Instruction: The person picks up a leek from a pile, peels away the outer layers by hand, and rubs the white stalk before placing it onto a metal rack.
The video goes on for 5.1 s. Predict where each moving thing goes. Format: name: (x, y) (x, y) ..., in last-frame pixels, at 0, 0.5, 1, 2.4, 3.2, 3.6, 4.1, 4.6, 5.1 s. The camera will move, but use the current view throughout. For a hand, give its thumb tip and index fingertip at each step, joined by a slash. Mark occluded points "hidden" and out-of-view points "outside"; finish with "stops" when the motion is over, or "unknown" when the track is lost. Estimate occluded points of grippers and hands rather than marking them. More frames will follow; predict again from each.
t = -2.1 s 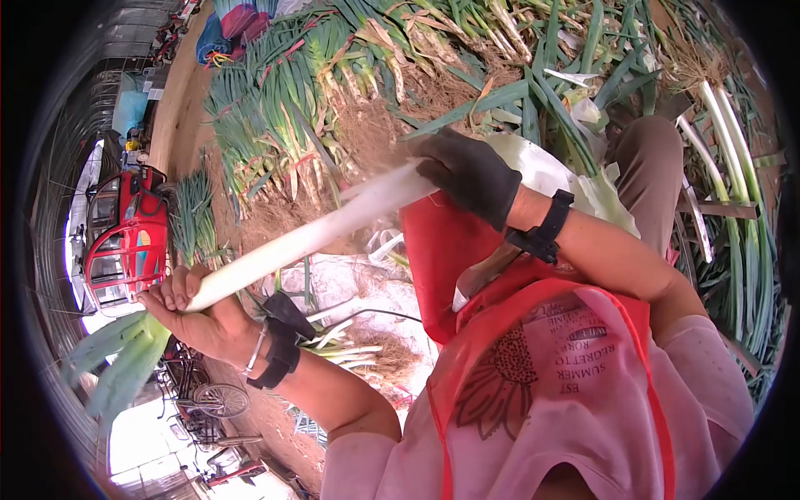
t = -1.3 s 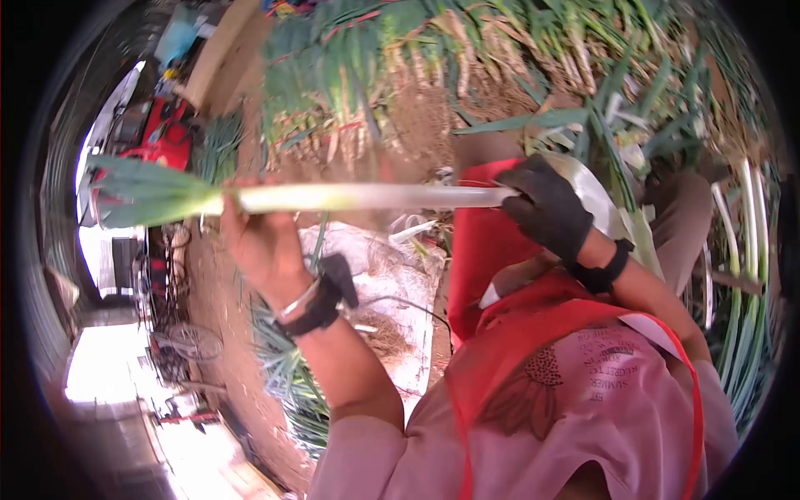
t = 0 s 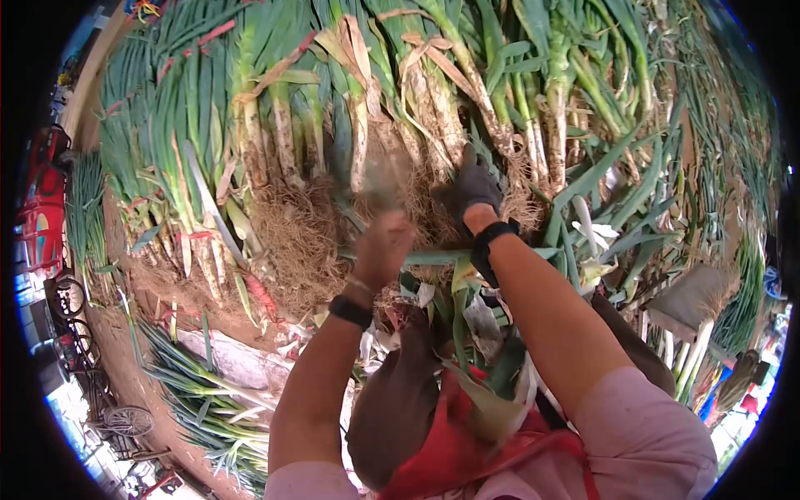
thick leek with long roots: (355, 100) (355, 100) (355, 100) (353, 81) (429, 294) outside hidden outside hidden
bunch of muddy unpeeled leeks: (425, 87) (500, 18) (452, 53) (413, 75) (429, 93) stops
left hand: (412, 235)/(406, 222) (443, 184)/(424, 167) (457, 168)/(434, 149) (375, 126)/(380, 123) (420, 339)/(417, 313) unknown
right hand: (446, 188)/(470, 155) (579, 91)/(567, 87) (504, 133)/(513, 115) (459, 226)/(460, 209) (465, 405)/(464, 363) outside unknown

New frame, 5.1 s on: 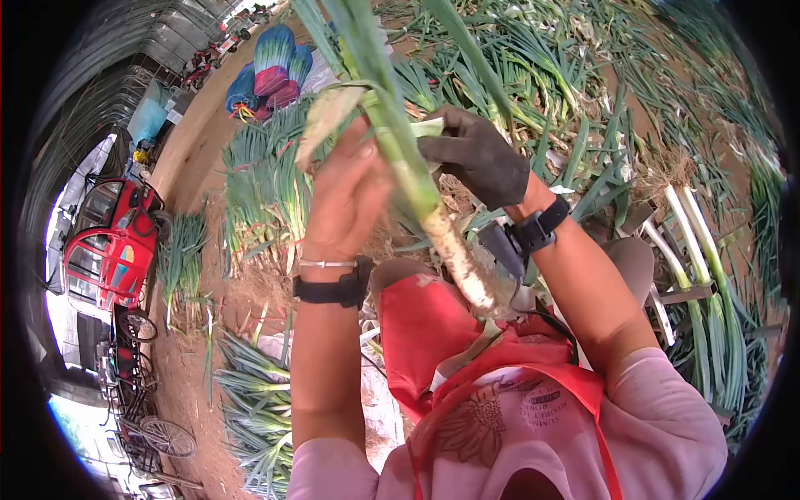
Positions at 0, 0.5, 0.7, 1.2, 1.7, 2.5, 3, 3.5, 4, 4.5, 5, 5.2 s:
thick leek with long roots: (406, 169) (421, 219) (406, 220) (398, 220) (281, 201) (321, 211) (325, 206) (283, 203) (262, 202) (283, 209) (287, 208) (289, 213)
left hand: (361, 137)/(374, 118) (404, 176)/(400, 158) (395, 182)/(398, 170) (361, 174)/(373, 173) (228, 175)/(240, 165) (271, 178)/(281, 168) (291, 170)/(301, 162) (217, 174)/(228, 180) (193, 182)/(208, 160) (230, 169)/(223, 169) (238, 166)/(227, 164) (233, 161)/(225, 161)
right hand: (419, 152)/(416, 149) (428, 229)/(428, 201) (404, 231)/(411, 204) (470, 252)/(459, 221) (550, 283)/(541, 262) (354, 247)/(362, 229) (385, 234)/(390, 222) (539, 313)/(537, 281) (444, 287)/(434, 270) (354, 245)/(365, 226) (354, 244)/(367, 230) (371, 259)/(385, 250)

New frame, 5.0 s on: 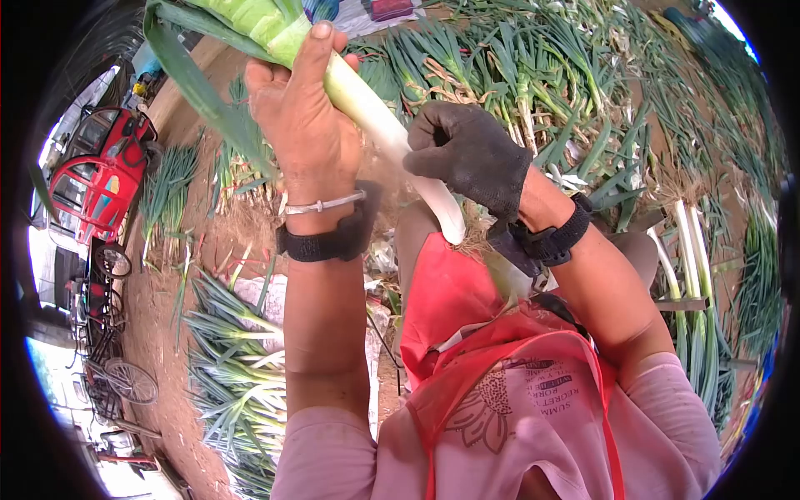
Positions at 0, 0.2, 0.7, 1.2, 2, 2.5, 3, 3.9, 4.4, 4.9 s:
thick leek with long roots: (356, 100) (356, 104) (317, 117) (316, 112) (322, 125) (320, 130) (415, 107) (566, 90) (429, 32) (242, 129)
left hand: (322, 29)/(297, 32) (309, 28)/(291, 32) (248, 63)/(235, 74) (257, 59)/(249, 42) (257, 57)/(260, 59) (246, 90)/(255, 94) (338, 80)/(348, 65) (457, 19)/(490, 18) (239, 43)/(274, 27) (184, 174)/(193, 165)
right hand: (415, 164)/(433, 152) (438, 180)/(458, 173) (532, 248)/(533, 233) (452, 217)/(462, 203) (461, 219)/(469, 211) (494, 211)/(495, 177) (609, 191)/(616, 174) (650, 255)/(635, 241) (577, 201)/(557, 199) (578, 262)/(572, 230)

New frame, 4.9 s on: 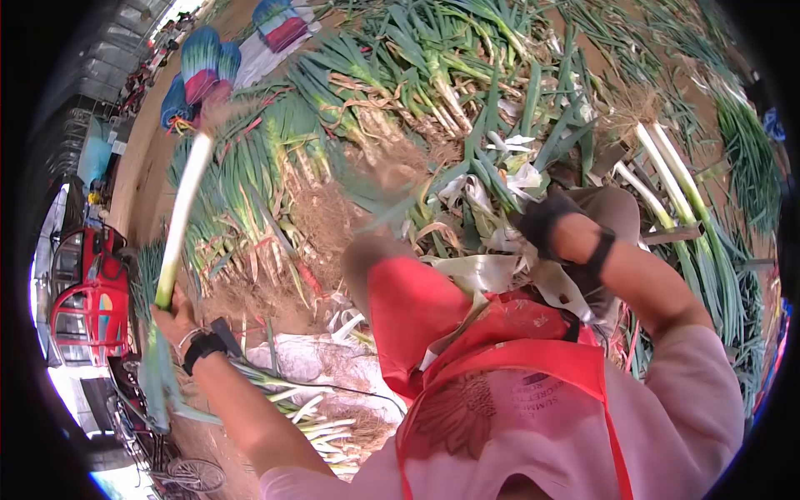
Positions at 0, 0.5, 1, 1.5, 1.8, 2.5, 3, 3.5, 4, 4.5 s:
thick leek with long roots: (175, 244) (534, 20) (635, 113) (673, 168) (673, 168) hidden hidden hidden hidden hidden
bunch of muddy unpeeled leeks: (295, 201) (295, 201) (295, 201) (295, 201) (295, 201) (295, 201) (295, 201) (295, 201) (295, 201) (348, 102)
unpeeled leek with yellowish muddy stalk: hidden hidden hidden hidden hidden (360, 112) (360, 101) (361, 86) (339, 108) (335, 119)
left hand: (151, 298)/(156, 285) (436, 10)/(484, 3) (540, 155)/(532, 130) (365, 172)/(366, 174) (382, 177)/(376, 171) (382, 155)/(380, 161) (384, 161)/(380, 167) (339, 158)/(344, 160) (377, 146)/(372, 148) (352, 158)/(362, 154)
right hand: (537, 247)/(521, 213) (535, 88)/(552, 22) unknown

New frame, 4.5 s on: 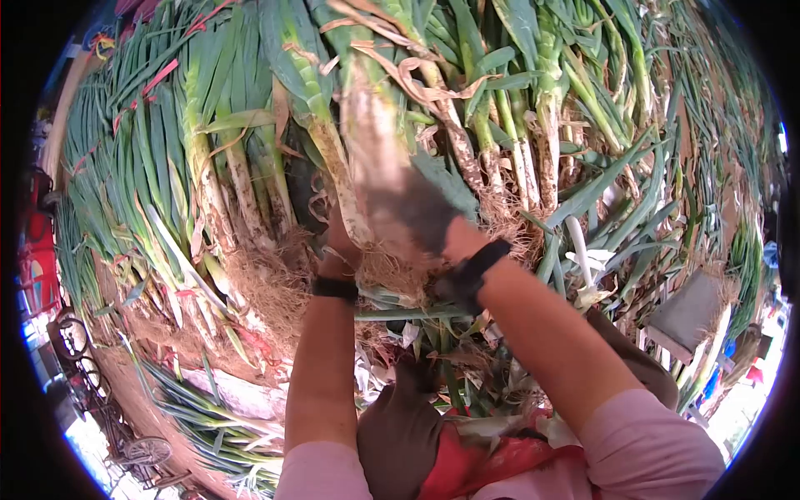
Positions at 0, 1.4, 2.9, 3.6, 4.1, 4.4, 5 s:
thick curved leek with broad leaves: hidden hidden (362, 132) (298, 170) (384, 211) (449, 356) hidden
bunch of muddy unpeeled leeks: (371, 106) (298, 140) (456, 387) stops
left hand: (335, 190)/(357, 183) (316, 243)/(326, 232) (428, 236)/(425, 217) (284, 311)/(319, 283) (421, 349)/(419, 329) (378, 282)/(402, 248) unknown
right hand: (365, 197)/(365, 187) (401, 183)/(399, 182) (403, 188)/(409, 186) (439, 185)/(453, 166) (382, 249)/(380, 233) (473, 429)/(450, 386) unknown

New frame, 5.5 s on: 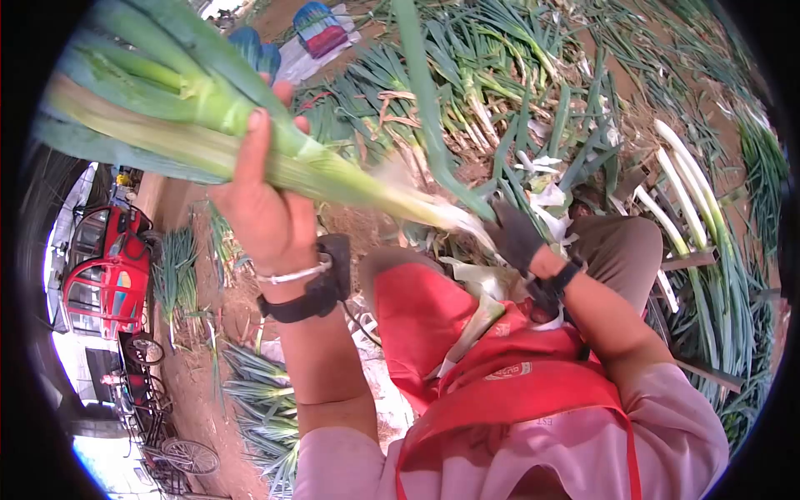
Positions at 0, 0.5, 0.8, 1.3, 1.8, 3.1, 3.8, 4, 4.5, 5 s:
thick curved leek with broad leaves: (319, 169) (254, 189) (288, 157) (275, 199) (232, 220) (289, 248) (321, 219) (289, 198) (260, 202) (250, 145)
left hand: (263, 115)/(233, 85) (160, 160)/(160, 139) (126, 187)/(178, 102) (187, 151)/(195, 158) (156, 190)/(167, 199) (190, 197)/(196, 166) (233, 121)/(221, 110) (182, 94)/(172, 98) (133, 121)/(127, 123) (113, 150)/(130, 151)
right hand: (487, 222)/(488, 214) (453, 238)/(456, 175) (383, 230)/(373, 183) (488, 237)/(475, 227) (555, 286)/(540, 258) (324, 259)/(317, 226) (389, 267)/(380, 228) (437, 302)/(426, 260) (478, 274)/(481, 263) (428, 251)/(424, 228)

